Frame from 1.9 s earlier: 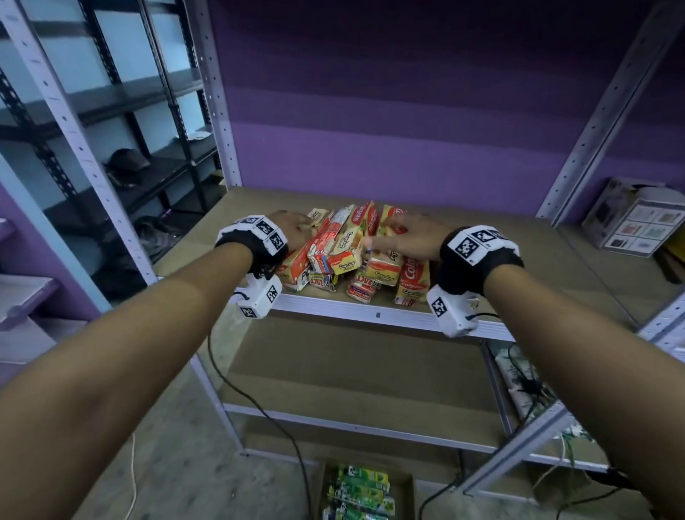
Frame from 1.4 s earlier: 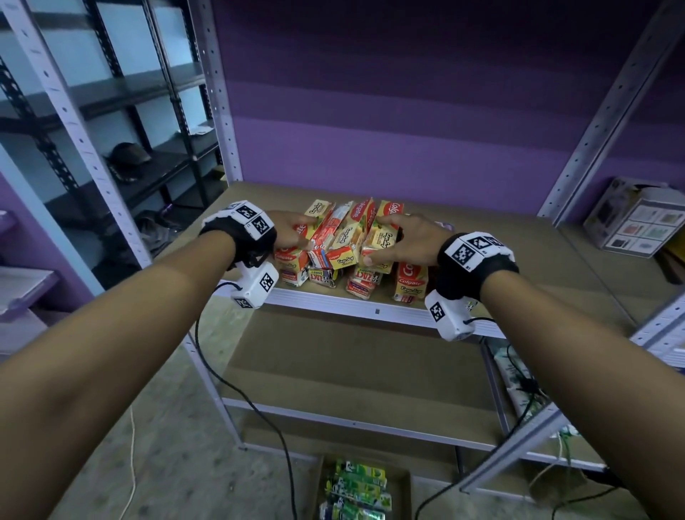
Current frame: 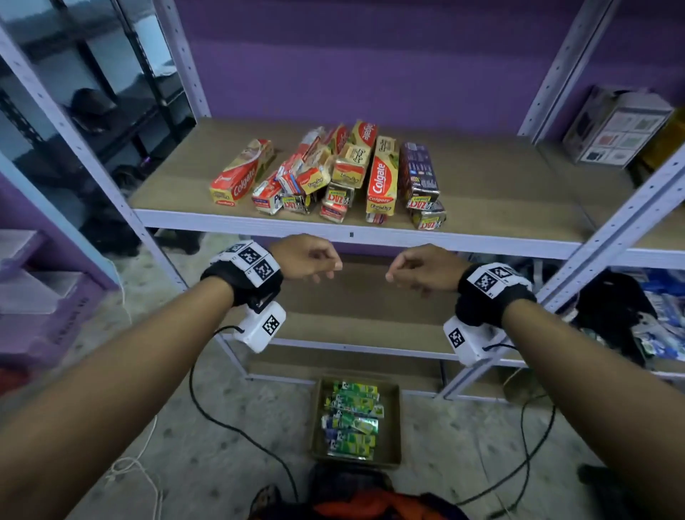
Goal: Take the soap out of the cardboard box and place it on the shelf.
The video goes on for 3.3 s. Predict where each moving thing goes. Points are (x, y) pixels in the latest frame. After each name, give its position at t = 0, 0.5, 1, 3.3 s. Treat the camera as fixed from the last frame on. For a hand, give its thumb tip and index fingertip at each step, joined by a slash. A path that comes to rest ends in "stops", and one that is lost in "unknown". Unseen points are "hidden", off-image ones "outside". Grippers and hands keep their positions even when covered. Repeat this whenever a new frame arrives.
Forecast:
left hand: (340, 264)/(338, 269) (331, 363)/(330, 370) (329, 392)/(325, 400) (335, 402)/(330, 399)
right hand: (385, 275)/(393, 280) (400, 377)/(401, 381) (395, 404)/(396, 406) (365, 395)/(367, 397)

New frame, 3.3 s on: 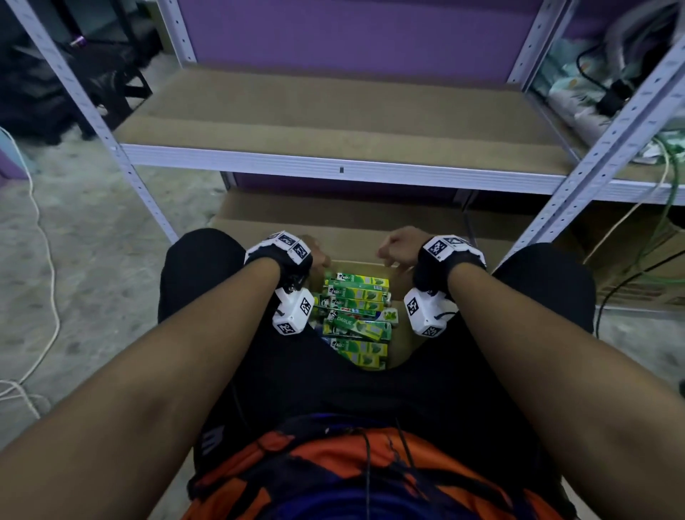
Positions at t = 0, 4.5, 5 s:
left hand: (326, 263)/(318, 265) (335, 297)/(329, 293) (333, 303)/(326, 302)
right hand: (377, 253)/(380, 260) (390, 303)/(394, 298) (389, 329)/(393, 328)

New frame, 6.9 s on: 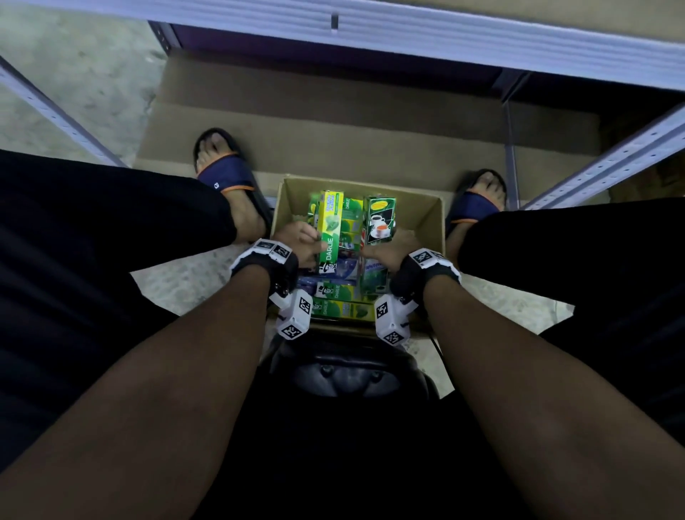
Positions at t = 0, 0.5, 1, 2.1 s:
green and yellow Darlie toothpaste box: (331, 232) (338, 206) (346, 87) outside
green Zact toothpaste box: (378, 238) (389, 212) (413, 110) outside
left hand: (327, 244)/(317, 240) (333, 223)/(321, 213) (339, 114)/(319, 100) outside
right hand: (361, 249)/(386, 237) (366, 224)/(383, 214) (387, 130)/(412, 98) outside

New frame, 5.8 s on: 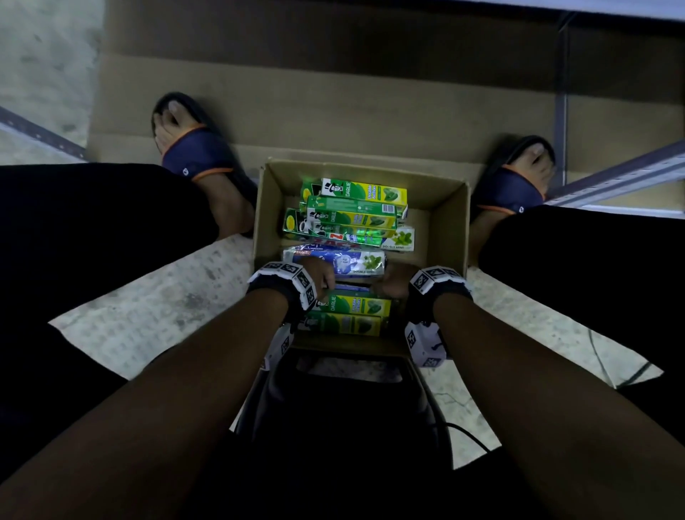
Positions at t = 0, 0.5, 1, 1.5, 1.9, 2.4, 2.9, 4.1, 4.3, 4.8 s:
green and yellow Darlie toothpaste box: (356, 306) (352, 301) (343, 289) (332, 274) (333, 251) (324, 248) (324, 253) (324, 235) (324, 228) (297, 199)
blue Safi toothpaste box: (351, 289) (349, 286) (362, 276) (377, 264) (377, 247) (384, 256) (383, 270) (391, 256) (396, 252) (406, 244)
right hand: (368, 288)/(388, 280) (356, 286)/(385, 298) unknown

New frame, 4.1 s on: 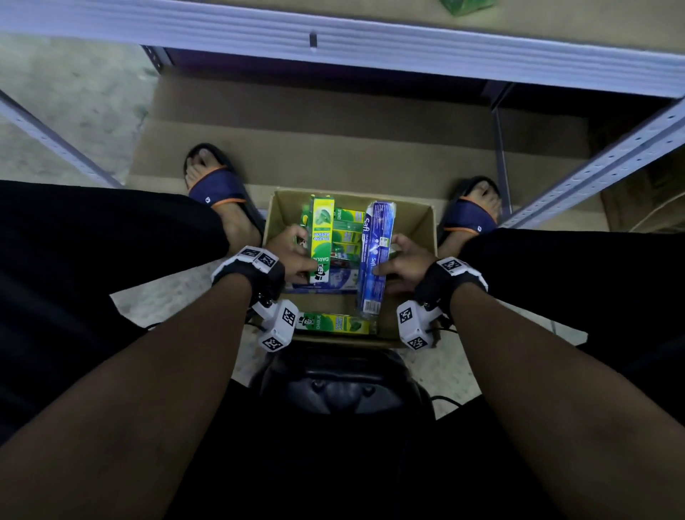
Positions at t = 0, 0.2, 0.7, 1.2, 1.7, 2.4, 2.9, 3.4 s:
green and yellow Darlie toothpaste box: (321, 240) (321, 231) (306, 189) (252, 11) outside outside outside outside
blue Safi toothpaste box: (375, 257) (378, 249) (382, 221) (387, 90) outside outside outside outside
left hand: (317, 265)/(310, 243) (316, 258)/(311, 234) (301, 226)/(290, 192) (250, 79)/(227, 28) outside outside outside outside
right hand: (373, 274)/(376, 249) (378, 268)/(381, 241) (383, 243)/(387, 206) (386, 122)/(392, 63) outside outside outside outside

